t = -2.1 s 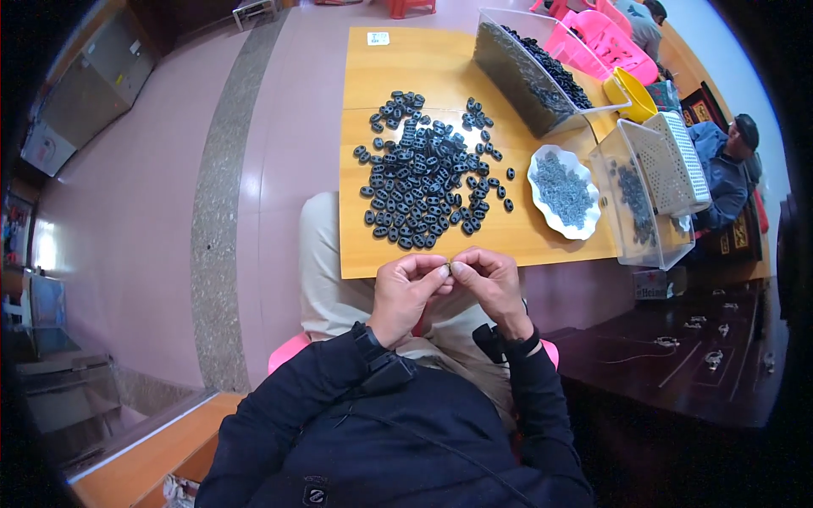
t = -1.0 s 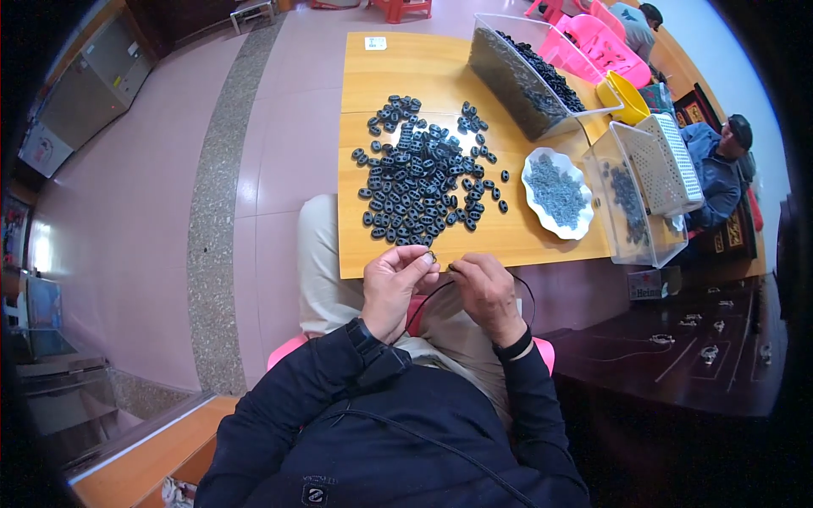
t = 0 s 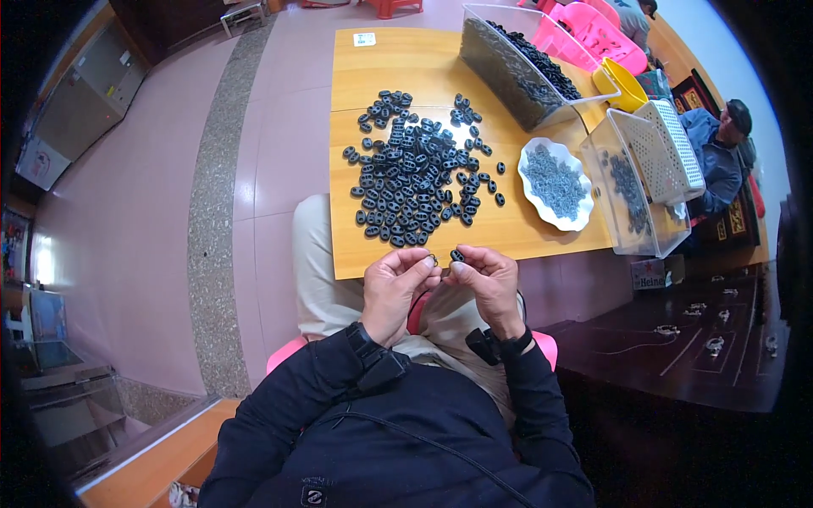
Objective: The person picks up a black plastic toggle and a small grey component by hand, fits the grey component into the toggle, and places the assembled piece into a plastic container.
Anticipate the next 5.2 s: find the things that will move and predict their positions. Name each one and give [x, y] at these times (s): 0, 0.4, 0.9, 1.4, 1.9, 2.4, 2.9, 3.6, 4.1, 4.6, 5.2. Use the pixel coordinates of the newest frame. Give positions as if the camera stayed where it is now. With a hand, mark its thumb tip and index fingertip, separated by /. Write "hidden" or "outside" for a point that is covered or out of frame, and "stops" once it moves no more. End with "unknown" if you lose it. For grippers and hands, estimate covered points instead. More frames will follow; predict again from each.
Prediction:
small black toggle plunger: [433, 259] [436, 261] [436, 259] [438, 261] [440, 263] [443, 262] [447, 265] [450, 258] hidden hidden hidden
left hand: [427, 262]/[427, 253] [430, 263]/[429, 255] [430, 264]/[430, 255] [432, 264]/[431, 256] [433, 266]/[432, 258] [434, 265]/[435, 258] [441, 270]/[441, 261] [443, 265]/[446, 255] [437, 264]/[437, 255] stops

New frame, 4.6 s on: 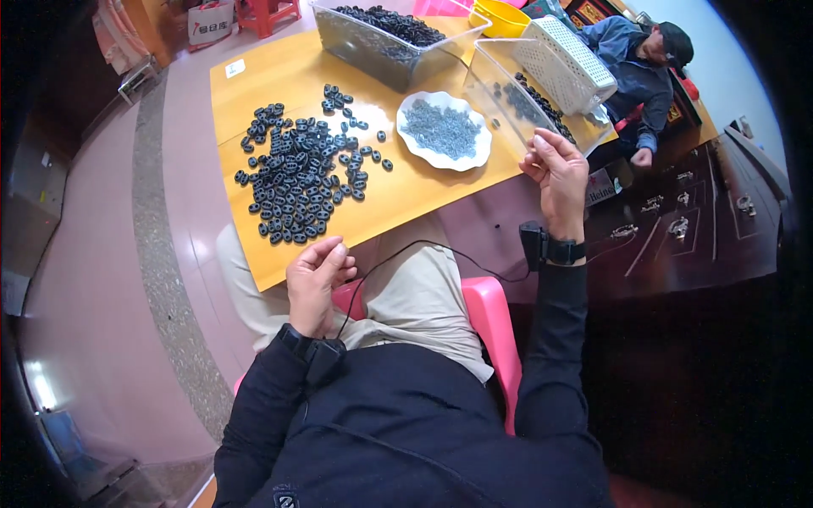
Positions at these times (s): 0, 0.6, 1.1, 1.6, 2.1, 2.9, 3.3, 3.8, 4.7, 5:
right hand: [542, 139]/[537, 130] [524, 143]/[519, 134] [377, 208]/[377, 197] [366, 208]/[363, 202] [356, 157]/[353, 152] [350, 112]/[344, 108] [348, 121]/[344, 118] [353, 124]/[351, 119] [343, 102]/[343, 99] [338, 88]/[339, 87]

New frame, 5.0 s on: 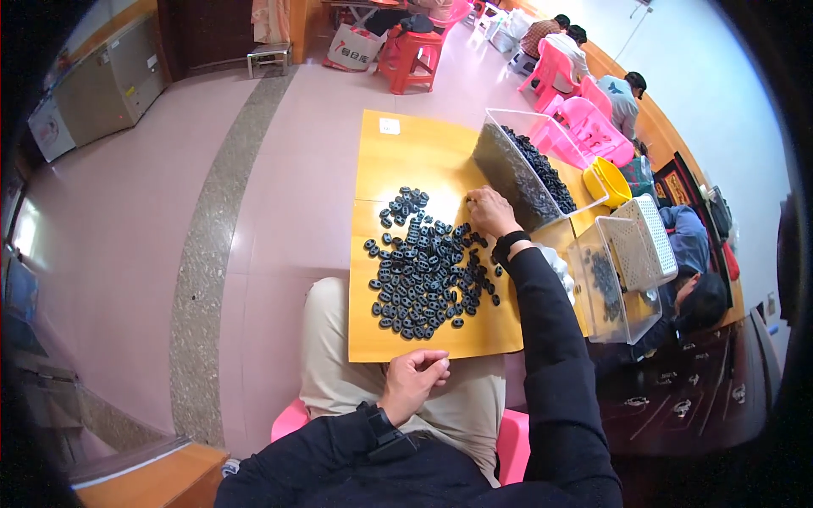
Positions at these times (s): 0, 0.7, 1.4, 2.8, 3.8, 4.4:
small black toggle plunger: [470, 198] [474, 226] [453, 354] stops
small grey spring: hidden hidden hidden [534, 288] [550, 289] [451, 352]
right hand: [474, 202]/[472, 200] [479, 232]/[476, 232] [459, 353]/[457, 346] [537, 292]/[535, 293] [551, 291]/[549, 293] [459, 349]/[452, 349]

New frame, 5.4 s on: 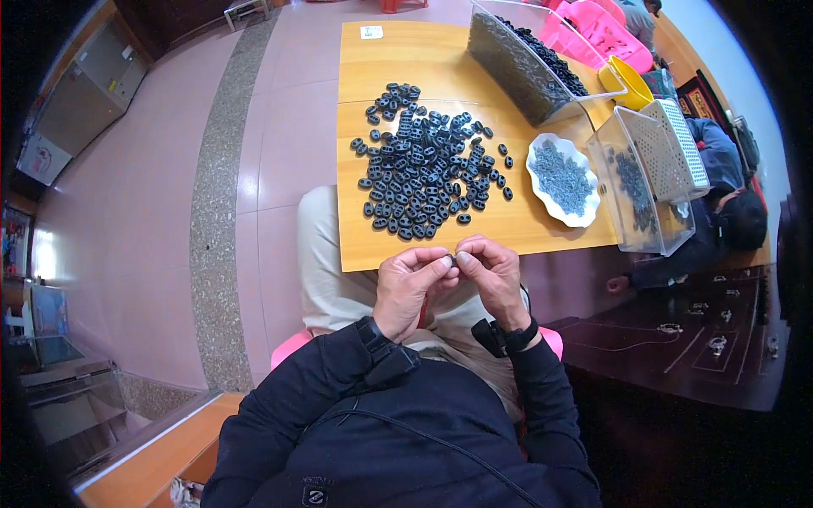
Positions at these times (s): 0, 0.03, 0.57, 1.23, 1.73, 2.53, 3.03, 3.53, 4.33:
black oval toggle body: [464, 218] [464, 218] [464, 218] [464, 218] [466, 221] [448, 248] [454, 253] [448, 251] [450, 239]
small black toggle plunger: [452, 259] [452, 259] [446, 258] [449, 255] [446, 253] [434, 247] [438, 246] stops
right hand: [462, 255]/[458, 255] [462, 256]/[457, 255] [456, 261]/[451, 258] [473, 235]/[471, 229] [473, 226]/[472, 217] [460, 249]/[452, 241] [465, 252]/[457, 246] [461, 253]/[452, 243] [463, 244]/[457, 234]

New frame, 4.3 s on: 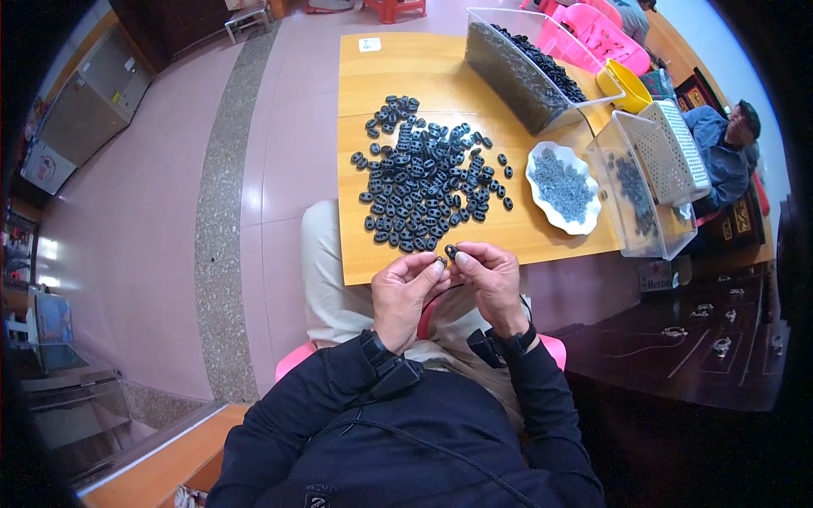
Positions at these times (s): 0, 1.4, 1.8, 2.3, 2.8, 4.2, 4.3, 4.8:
right hand: [463, 255]/[458, 246] [463, 266]/[457, 258] [461, 268]/[454, 263] [457, 261]/[450, 256] [647, 197]/[647, 186] [544, 196]/[545, 190] [524, 197]/[528, 191] [488, 202]/[487, 192]

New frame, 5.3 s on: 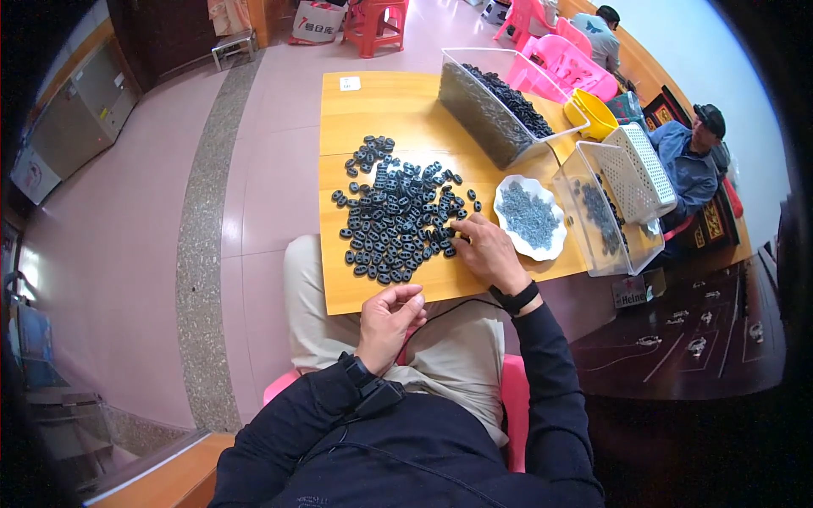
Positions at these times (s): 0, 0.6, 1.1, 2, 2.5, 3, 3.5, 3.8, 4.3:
small black toggle plunger: hidden hidden [456, 240] [463, 231] [431, 290] [425, 291] [427, 295] [434, 301] [432, 301]
right hand: [460, 240]/[459, 230] [458, 245]/[458, 233] [462, 251]/[468, 247] [473, 238]/[468, 234] [440, 294]/[438, 289] [507, 252]/[507, 247] [529, 234]/[530, 223] [521, 226]/[519, 218] [522, 225]/[522, 226]

